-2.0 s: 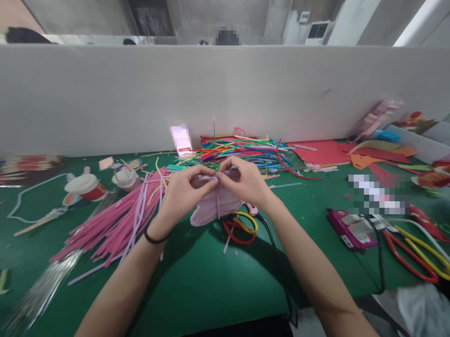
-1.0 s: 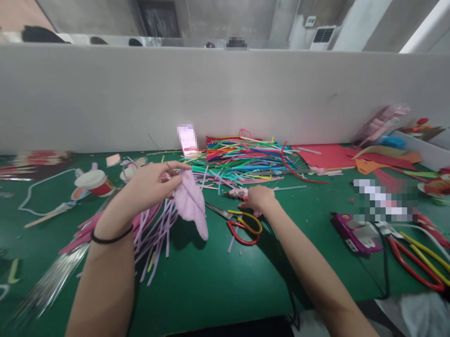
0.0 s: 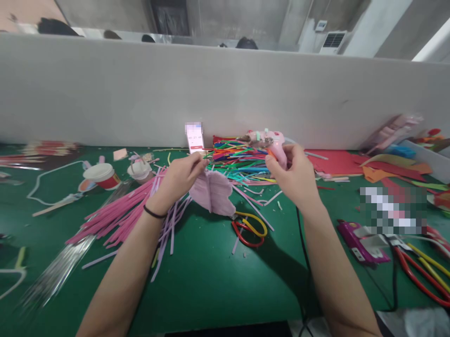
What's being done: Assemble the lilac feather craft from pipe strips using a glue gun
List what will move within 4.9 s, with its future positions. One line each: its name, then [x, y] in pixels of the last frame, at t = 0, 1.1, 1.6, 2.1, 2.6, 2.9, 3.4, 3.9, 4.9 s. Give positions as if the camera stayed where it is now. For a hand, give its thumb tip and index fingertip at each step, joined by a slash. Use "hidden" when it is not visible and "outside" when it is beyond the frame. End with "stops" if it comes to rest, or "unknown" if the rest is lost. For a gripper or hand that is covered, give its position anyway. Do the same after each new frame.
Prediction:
pink glue gun: [271, 142] [262, 149] [259, 151] [261, 150] [264, 149] [265, 149] [265, 149] [264, 151] [263, 155]
left hand: [207, 161]/[202, 171] [218, 178]/[216, 180] [220, 179]/[217, 180] [218, 180]/[215, 180] [216, 180]/[213, 180] [215, 180]/[211, 181] [212, 181]/[210, 181] [208, 182]/[207, 182] [206, 183]/[203, 184]
right hand: [267, 158]/[277, 154] [266, 166]/[270, 154] [263, 169]/[266, 157] [266, 168]/[270, 157] [267, 165]/[270, 157] [268, 166]/[272, 156] [268, 167]/[272, 157] [268, 165]/[272, 157] [270, 168]/[273, 160]

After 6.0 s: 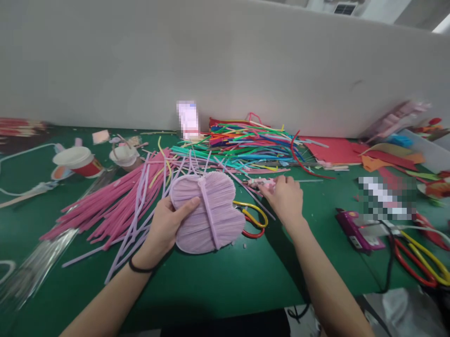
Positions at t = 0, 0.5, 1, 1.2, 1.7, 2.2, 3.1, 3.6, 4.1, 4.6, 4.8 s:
lilac pipe-cleaner feather craft: [207, 213] [215, 219] [217, 220] [215, 219] [215, 218] [212, 216] [213, 221] [213, 225] [212, 224] stops
pink glue gun: [265, 185] [270, 186] [270, 186] [270, 186] [270, 186] [270, 186] [273, 172] [273, 178] stops
left hand: [200, 200]/[197, 191] [208, 207]/[205, 199] [208, 208]/[204, 201] [206, 206]/[201, 200] [207, 205]/[202, 199] [204, 201]/[200, 194] [205, 202]/[208, 201] [206, 204]/[208, 204] [205, 205]/[208, 205] [204, 203]/[205, 204] [204, 203]/[205, 202]
right hand: [261, 185]/[272, 183] [220, 196]/[219, 194] [223, 193]/[224, 197] [224, 192]/[223, 197] [228, 187]/[227, 201] [236, 191]/[235, 198] [267, 184]/[278, 177] [266, 191]/[277, 196] [265, 191]/[278, 199] stops

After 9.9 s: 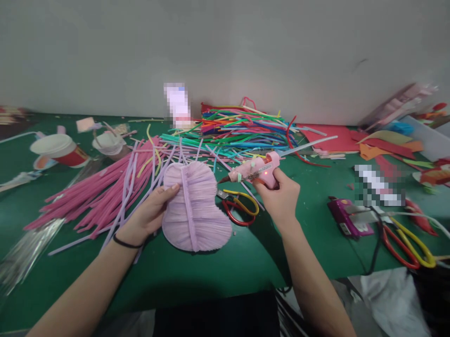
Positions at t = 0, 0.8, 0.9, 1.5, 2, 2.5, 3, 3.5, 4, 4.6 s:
pink glue gun: [259, 168] [254, 169] [253, 170] [251, 171] [251, 173] [248, 175] [248, 174] [250, 173] [252, 171] [256, 169]
right hand: [255, 180]/[269, 188] [254, 182]/[269, 191] [253, 182]/[269, 191] [252, 183]/[267, 193] [247, 187]/[262, 191] [249, 188]/[263, 193] [249, 187]/[264, 194] [250, 185]/[266, 194] [251, 183]/[265, 192] [254, 182]/[265, 190]

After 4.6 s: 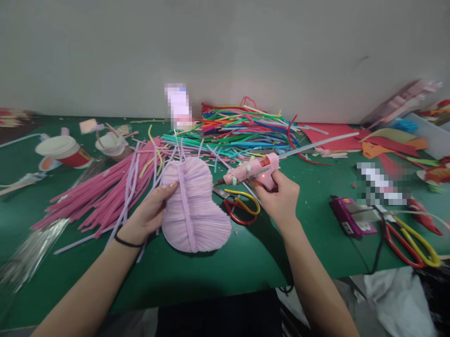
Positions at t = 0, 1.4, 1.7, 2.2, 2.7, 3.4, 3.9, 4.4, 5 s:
lilac pipe-cleaner feather craft: [193, 206] [195, 212] [193, 205] [193, 204] [192, 203] [190, 202] [188, 199] [186, 198] [184, 197]
pink glue gun: [257, 168] [265, 165] [257, 171] [251, 173] [250, 174] [250, 175] [251, 174] [253, 173] [255, 172]
left hand: [183, 184]/[188, 181] [186, 190]/[191, 188] [181, 184]/[186, 181] [180, 184]/[187, 182] [179, 183]/[185, 179] [176, 182]/[184, 175] [173, 181]/[180, 174] [172, 179]/[178, 170] [167, 179]/[176, 169]

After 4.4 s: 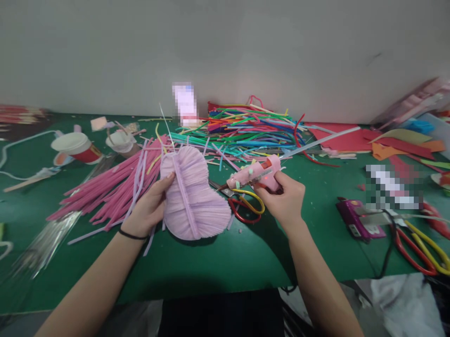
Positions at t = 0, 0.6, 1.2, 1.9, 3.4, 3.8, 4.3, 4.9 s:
lilac pipe-cleaner feather craft: [192, 195] [190, 193] [187, 190] [185, 187] [183, 185] [182, 184] [182, 183] [186, 188]
left hand: [178, 176]/[185, 168] [174, 176]/[182, 166] [172, 173]/[179, 165] [168, 171]/[174, 164] [165, 172]/[171, 164] [163, 170]/[170, 162] [163, 170]/[169, 161] [169, 173]/[176, 162]

